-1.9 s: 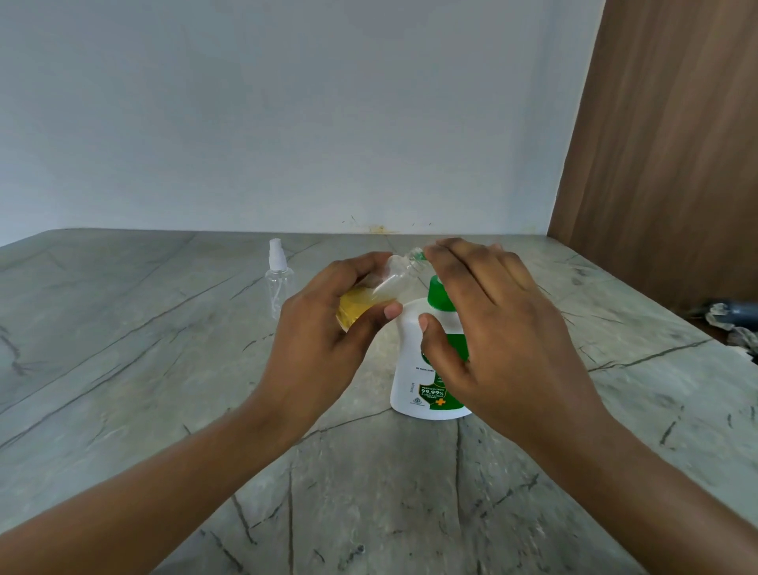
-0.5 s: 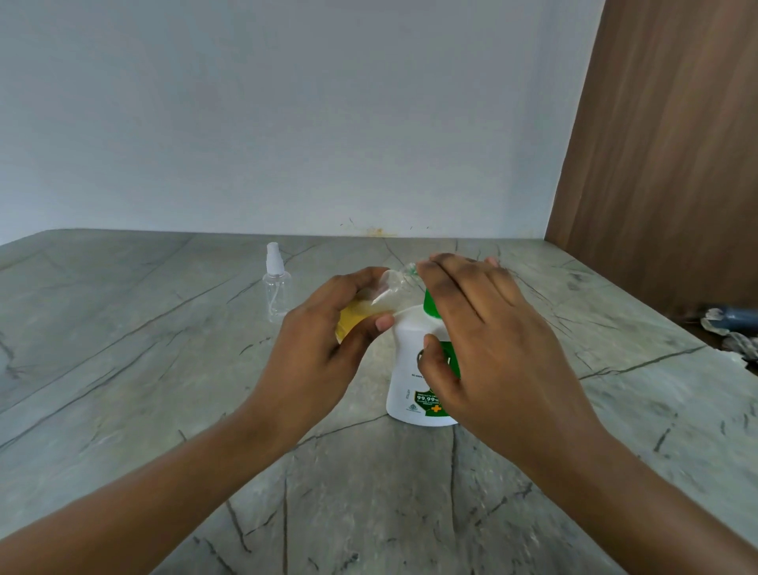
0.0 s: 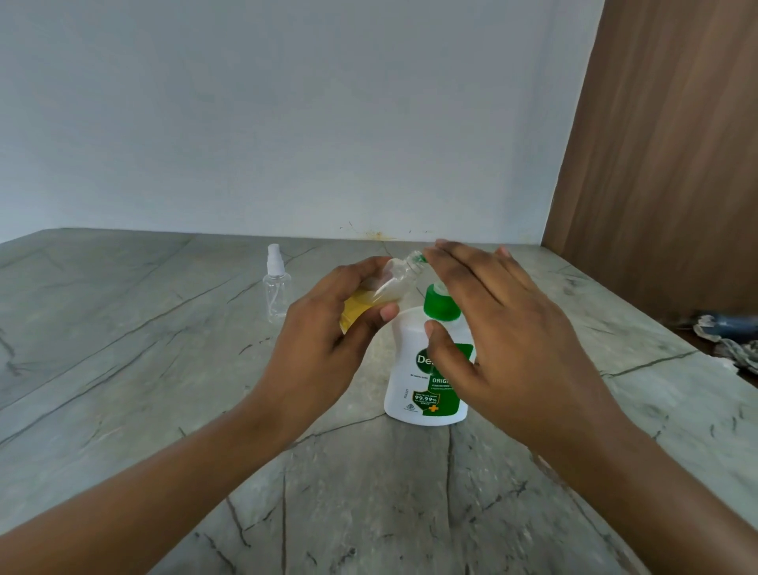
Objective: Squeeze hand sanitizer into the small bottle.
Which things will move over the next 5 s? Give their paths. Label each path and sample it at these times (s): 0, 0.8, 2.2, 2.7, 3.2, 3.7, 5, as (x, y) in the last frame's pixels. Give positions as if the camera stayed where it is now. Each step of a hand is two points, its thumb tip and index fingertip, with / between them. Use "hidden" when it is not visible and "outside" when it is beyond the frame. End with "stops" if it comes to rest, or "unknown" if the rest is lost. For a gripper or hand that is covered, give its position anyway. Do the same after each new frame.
left hand: (397, 300)/(391, 258) (395, 313)/(389, 272) (396, 315)/(392, 274) (398, 300)/(393, 259) (394, 314)/(390, 273) (395, 303)/(391, 261) (396, 302)/(393, 261)
right hand: (431, 313)/(436, 251) (429, 337)/(430, 269) (414, 343)/(427, 271) (418, 323)/(434, 251) (426, 340)/(430, 269) (423, 328)/(436, 255) (424, 325)/(435, 250)

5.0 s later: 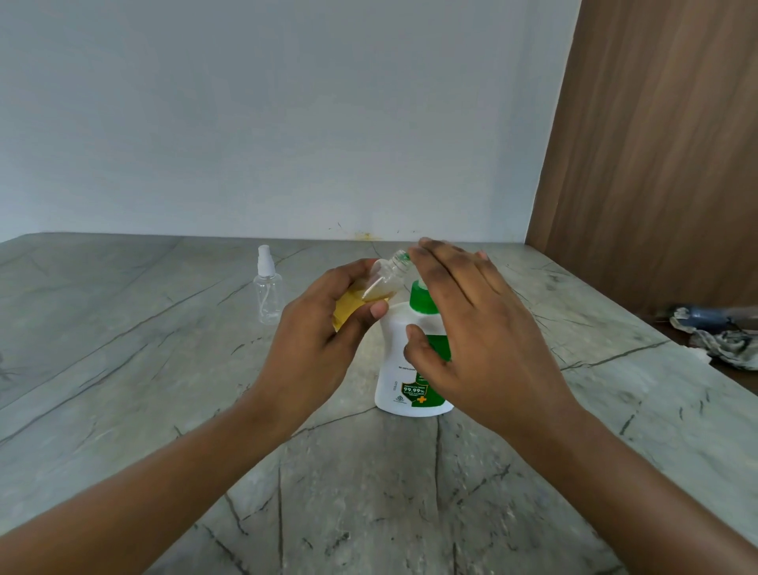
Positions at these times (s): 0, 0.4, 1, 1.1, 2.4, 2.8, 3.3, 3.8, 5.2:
right hand: (410, 319)/(420, 248) (412, 322)/(419, 251) (419, 328)/(415, 262) (412, 320)/(418, 253) (413, 297)/(419, 244) (414, 301)/(421, 249) (414, 319)/(416, 263) (415, 299)/(420, 240) (420, 301)/(419, 244)

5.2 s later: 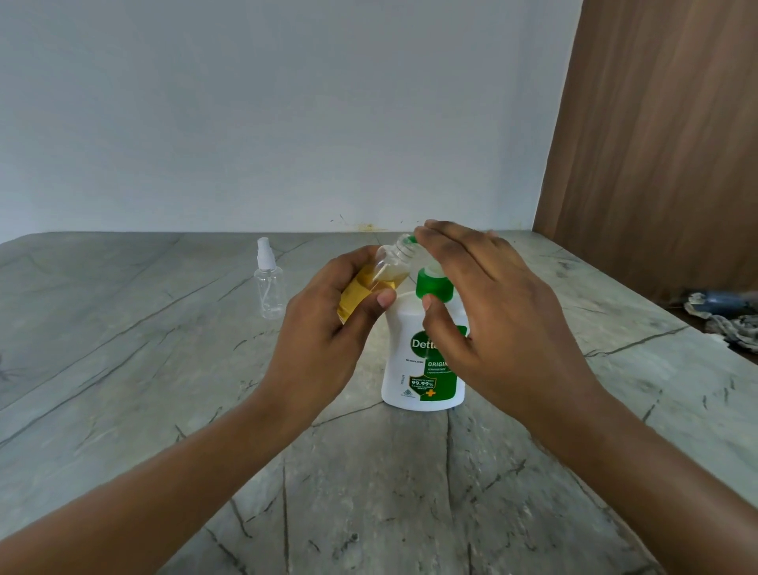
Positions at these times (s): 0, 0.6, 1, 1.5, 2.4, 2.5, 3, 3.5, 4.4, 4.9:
right hand: (427, 289)/(424, 228) (429, 310)/(423, 251) (413, 306)/(421, 231) (407, 307)/(421, 237) (415, 297)/(421, 228) (414, 296)/(421, 227) (426, 311)/(420, 246) (429, 292)/(420, 234) (424, 306)/(425, 247) (426, 287)/(425, 229)

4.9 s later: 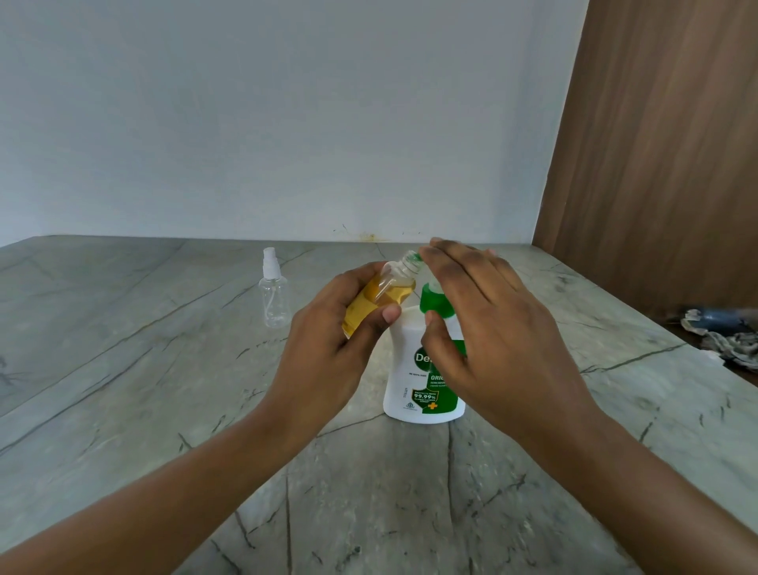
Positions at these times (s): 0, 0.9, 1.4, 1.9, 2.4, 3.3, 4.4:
right hand: (432, 303)/(431, 247) (434, 317)/(428, 260) (429, 307)/(431, 244) (431, 323)/(428, 262) (424, 310)/(427, 244) (425, 327)/(428, 263) (421, 330)/(425, 261)

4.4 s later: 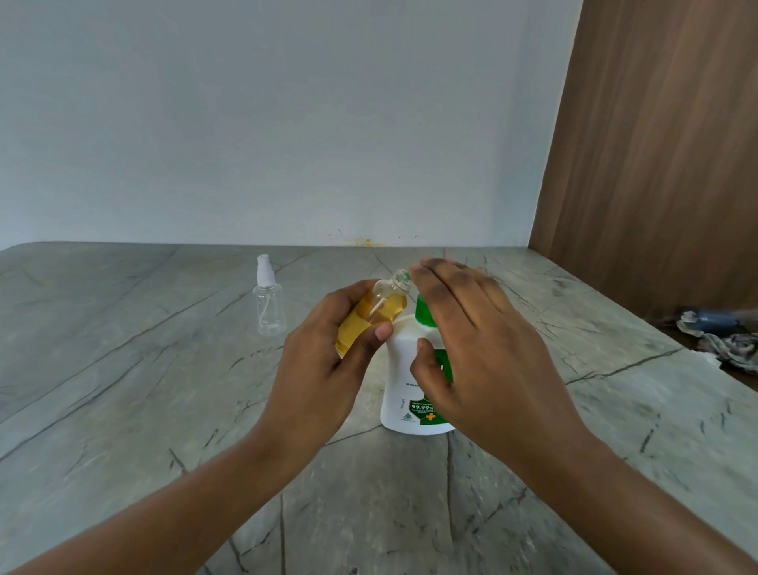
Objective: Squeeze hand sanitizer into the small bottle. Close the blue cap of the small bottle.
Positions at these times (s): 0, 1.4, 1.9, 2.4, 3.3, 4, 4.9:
small clear bottle with yellow liquid: (370, 317) (369, 315) (371, 308) (369, 315) (375, 314) (371, 311) (348, 354)
white and green Dettol pump bottle: (422, 364) (422, 364) (422, 364) (422, 364) (422, 364) (422, 364) (419, 342)
left hand: (392, 320)/(383, 282) (389, 321)/(383, 280) (391, 313)/(387, 275) (388, 322)/(384, 284) (393, 320)/(389, 284) (383, 319)/(380, 283) (356, 362)/(352, 332)
right hand: (419, 340)/(423, 269) (426, 333)/(425, 265) (424, 334)/(426, 260) (430, 340)/(423, 271) (434, 324)/(424, 261) (415, 319)/(413, 228) (415, 362)/(424, 316)

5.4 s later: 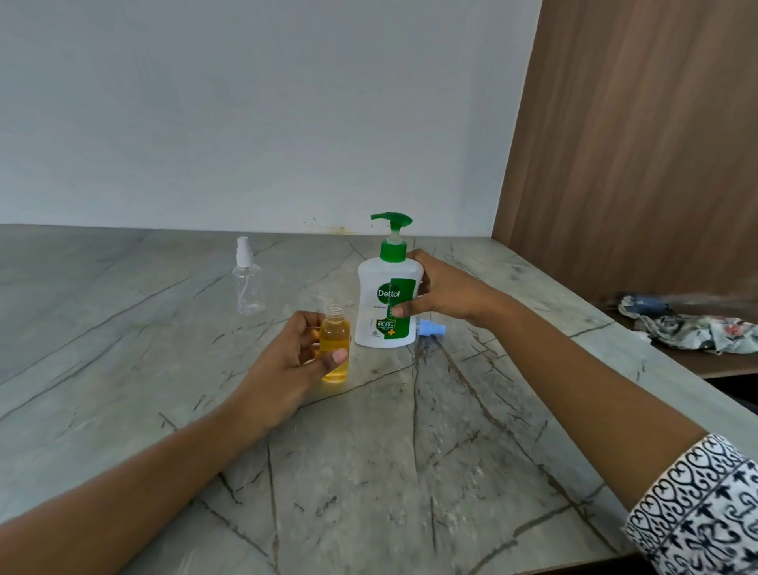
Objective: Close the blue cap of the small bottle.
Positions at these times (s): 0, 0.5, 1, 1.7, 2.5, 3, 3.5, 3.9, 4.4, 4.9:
white and green Dettol pump bottle: (388, 294) (371, 312) stops
blue spray cap with tube: (431, 328) (429, 328) (498, 276) (398, 263) (334, 291) (333, 308) (332, 315) (330, 322) (332, 321) (332, 312)
left hand: (345, 352)/(336, 325) (347, 355)/(335, 328) (351, 358)/(339, 329) (348, 359)/(342, 336) stops
right hand: (391, 313)/(392, 269) (426, 337)/(426, 319) (493, 274)/(486, 274) (404, 269)/(388, 256) (350, 296)/(325, 287) (343, 313)/(319, 305) (312, 300)/(335, 291) (287, 304)/(358, 306) (303, 306)/(357, 308) (319, 326)/(341, 312)

